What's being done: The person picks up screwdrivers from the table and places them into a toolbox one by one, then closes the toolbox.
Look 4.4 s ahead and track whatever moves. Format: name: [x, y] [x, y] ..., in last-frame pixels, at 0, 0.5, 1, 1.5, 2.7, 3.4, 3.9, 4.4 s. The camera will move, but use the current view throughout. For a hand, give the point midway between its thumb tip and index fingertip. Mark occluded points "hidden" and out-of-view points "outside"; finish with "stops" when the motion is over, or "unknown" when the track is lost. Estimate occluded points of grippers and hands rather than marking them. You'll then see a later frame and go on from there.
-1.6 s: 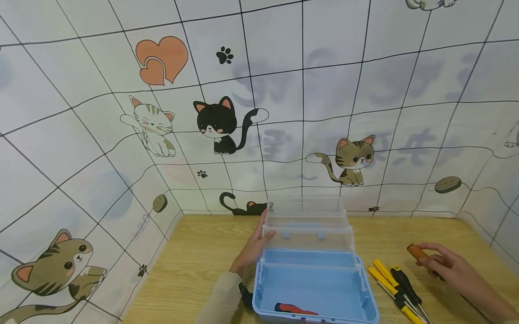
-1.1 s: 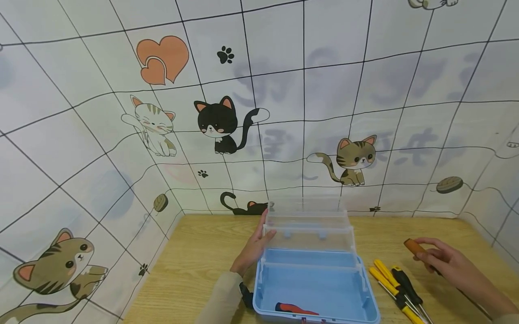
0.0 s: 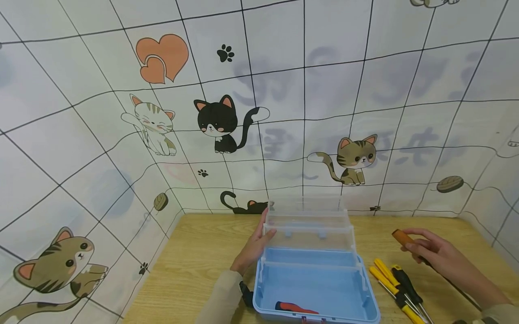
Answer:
brown-handled screwdriver: [406, 241] [400, 239] [397, 238] [389, 236] [370, 237] [355, 237] [340, 243] [328, 248]
right hand: [409, 237] [403, 234] [399, 233] [390, 231] [372, 233] [356, 233] [340, 241] [328, 246]

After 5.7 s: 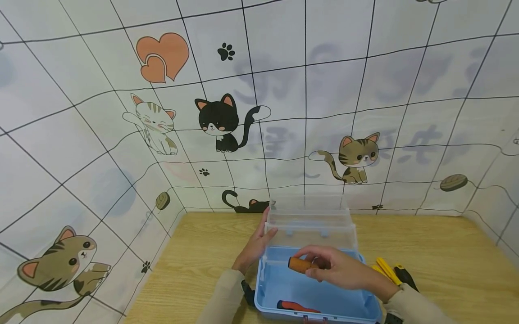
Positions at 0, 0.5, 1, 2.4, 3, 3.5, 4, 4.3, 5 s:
brown-handled screwdriver: [305, 266] [300, 272] [298, 277] [294, 292] [295, 294] [296, 295] stops
right hand: [303, 264] [298, 271] [295, 276] [292, 292] [294, 294] stops

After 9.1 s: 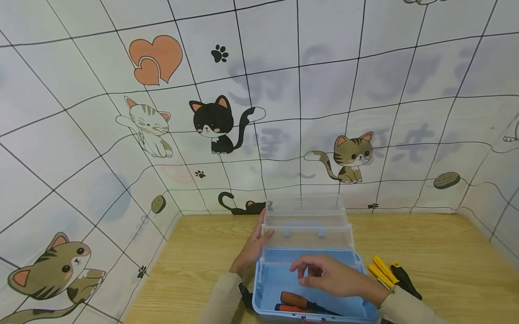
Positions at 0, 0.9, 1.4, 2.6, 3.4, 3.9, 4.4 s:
right hand: [298, 277] [308, 266] [319, 257] [350, 240] [370, 239] [381, 240] [392, 243]

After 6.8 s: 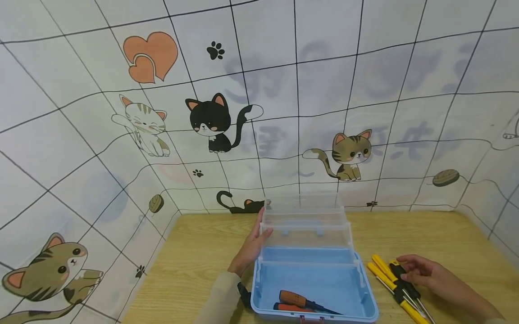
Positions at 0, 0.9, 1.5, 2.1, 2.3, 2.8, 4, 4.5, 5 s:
black screwdriver with yellow cap: [406, 282] [406, 280] [405, 279] [403, 276] [402, 275] [402, 271] [406, 265] stops
right hand: [404, 269] [401, 269] [402, 267] [402, 264] [402, 268] [402, 268] [406, 261] stops

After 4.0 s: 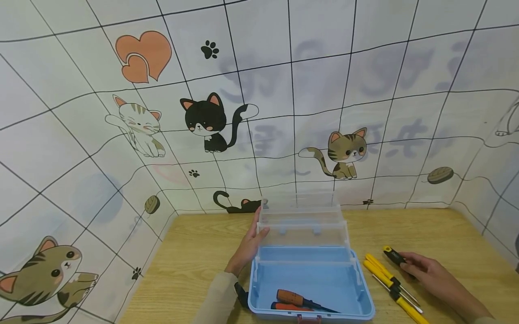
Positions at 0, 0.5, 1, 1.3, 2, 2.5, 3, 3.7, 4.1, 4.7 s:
black screwdriver with yellow cap: [401, 262] [401, 261] [402, 261] [402, 260] [404, 256] [404, 249] [399, 243] [391, 240] [384, 238] [381, 237]
right hand: [402, 258] [401, 257] [402, 256] [401, 255] [405, 251] [406, 243] [399, 237] [391, 234] [386, 233] [381, 231]

